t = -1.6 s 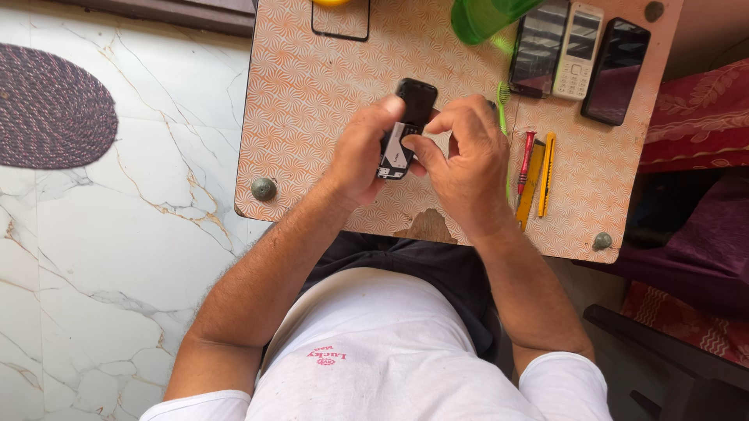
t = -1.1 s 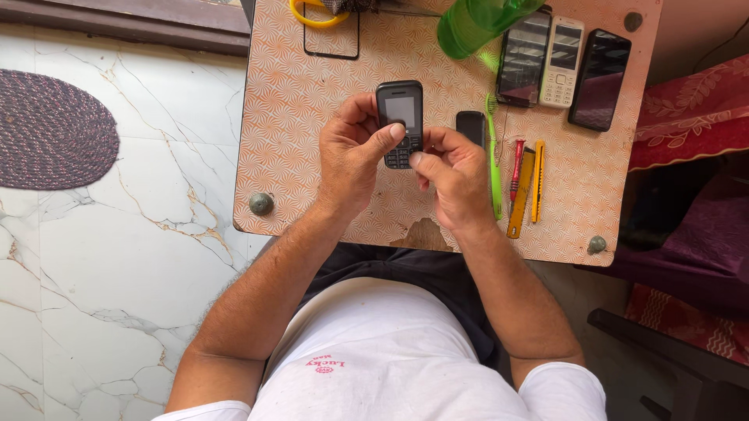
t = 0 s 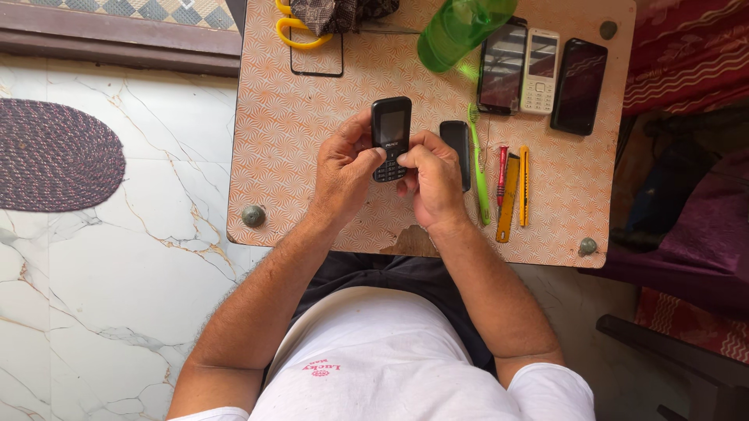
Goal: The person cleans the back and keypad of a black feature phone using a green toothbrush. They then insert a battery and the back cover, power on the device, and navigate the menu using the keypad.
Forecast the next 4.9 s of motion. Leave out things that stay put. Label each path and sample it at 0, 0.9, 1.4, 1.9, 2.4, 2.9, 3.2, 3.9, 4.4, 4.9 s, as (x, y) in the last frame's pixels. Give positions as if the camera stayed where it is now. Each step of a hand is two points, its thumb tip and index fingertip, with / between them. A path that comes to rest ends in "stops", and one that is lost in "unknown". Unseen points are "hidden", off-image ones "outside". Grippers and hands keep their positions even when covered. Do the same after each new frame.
black feature phone: (390, 139) (391, 138) (382, 137) (383, 135) (379, 136) (382, 170) (377, 167) (378, 170) (381, 164) (414, 162)
black phone back cover: (456, 154) (456, 154) (456, 154) (457, 156) (457, 155) (395, 171) (388, 159) (382, 169) (381, 163) (414, 167)
left hand: (379, 153)/(383, 110) (382, 152)/(386, 110) (377, 150)/(381, 119) (379, 146)/(379, 115) (372, 144)/(375, 114) (377, 147)/(416, 153) (387, 177)/(407, 143) (390, 171)/(412, 150) (383, 186)/(405, 123) (393, 166)/(398, 141)
right hand: (407, 156)/(404, 153) (406, 156)/(405, 154) (449, 155)/(447, 148) (441, 193)/(465, 172) (490, 177)/(479, 167) (422, 156)/(421, 127) (388, 224)/(411, 121) (374, 227)/(411, 125) (403, 183)/(396, 168) (425, 187)/(436, 159)

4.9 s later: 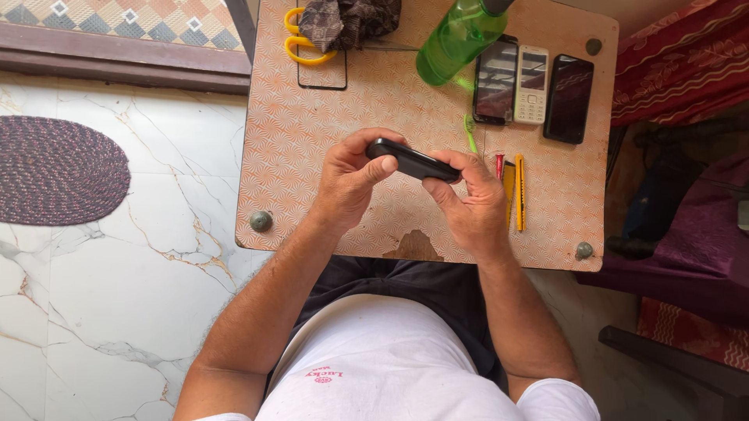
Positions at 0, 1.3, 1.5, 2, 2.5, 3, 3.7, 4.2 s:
black feature phone: (413, 160) (406, 156) (418, 139) (403, 142) (401, 145) (393, 150) stops
left hand: (394, 163)/(398, 140) (386, 151)/(392, 126) (386, 146)/(394, 128) (387, 160)/(388, 132) (384, 160)/(388, 131) (372, 166)/(378, 133) (375, 164)/(379, 142) (374, 164)/(378, 143)
right hand: (423, 185)/(434, 158) (437, 176)/(423, 152) (448, 157)/(417, 152) (416, 169)/(405, 147) (412, 164)/(397, 144) (403, 169)/(385, 149) stops

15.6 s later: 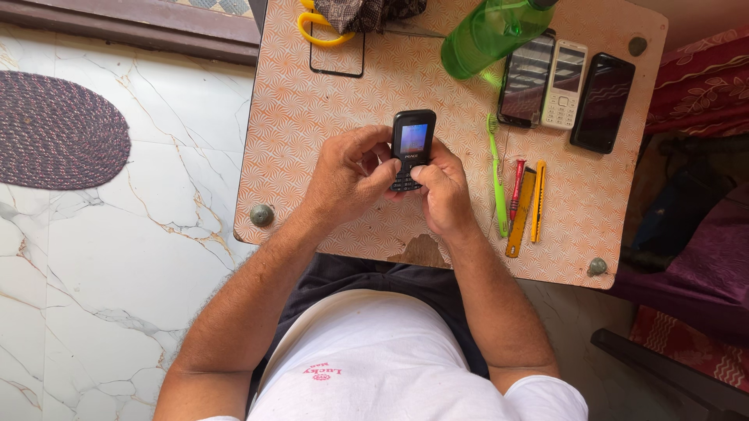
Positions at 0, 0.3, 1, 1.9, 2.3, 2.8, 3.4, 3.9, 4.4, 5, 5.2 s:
black feature phone: (411, 151) (413, 152) (411, 151) (408, 150) (409, 149) (394, 157) (400, 162) (410, 149) (400, 156) (407, 164) (410, 171)
black phone back cover: hidden hidden hidden hidden hidden (394, 157) (400, 162) (410, 148) (400, 154) (407, 163) (410, 170)
left hand: (393, 167)/(401, 144) (394, 167)/(399, 140) (391, 167)/(398, 143) (391, 163)/(398, 143) (391, 162)/(397, 139) (363, 139)/(391, 115) (364, 129)/(376, 93) (364, 134)/(371, 108) (361, 131)/(374, 112) (370, 145)/(390, 129) (371, 154)/(394, 143)
right hand: (418, 172)/(401, 146) (417, 168)/(401, 145) (416, 168)/(400, 147) (416, 173)/(398, 146) (419, 170)/(400, 144) (391, 173)/(401, 147) (388, 173)/(424, 163) (402, 167)/(463, 153) (396, 187)/(466, 162) (393, 191)/(444, 168) (393, 198)/(438, 172)

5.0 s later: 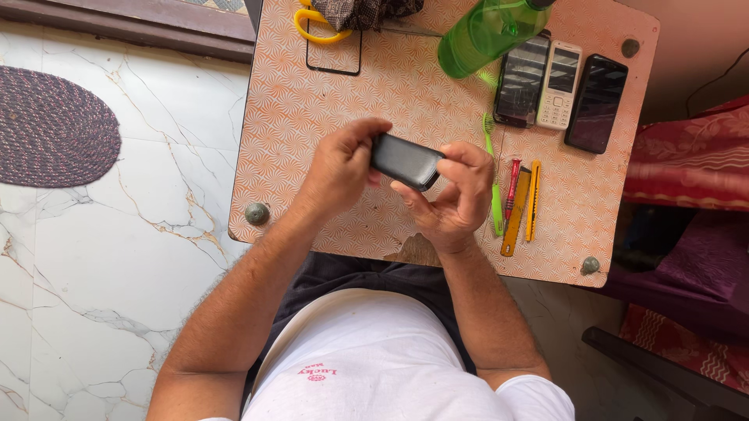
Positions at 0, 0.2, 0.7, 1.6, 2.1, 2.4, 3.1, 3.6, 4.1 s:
black feature phone: (406, 161) (409, 169) (417, 165) (404, 143) (411, 147) stops
left hand: (368, 142)/(389, 126) (370, 151)/(393, 140) (407, 162)/(408, 143) (385, 149)/(391, 117) (392, 162)/(399, 115) (389, 163)/(397, 119) stops
right hand: (392, 189)/(444, 165) (392, 196)/(437, 169) (420, 185)/(443, 163) (413, 170)/(403, 150) (410, 174)/(399, 136) (409, 175)/(398, 144) (416, 171)/(399, 143) (413, 166)/(397, 143) (414, 165)/(397, 143)

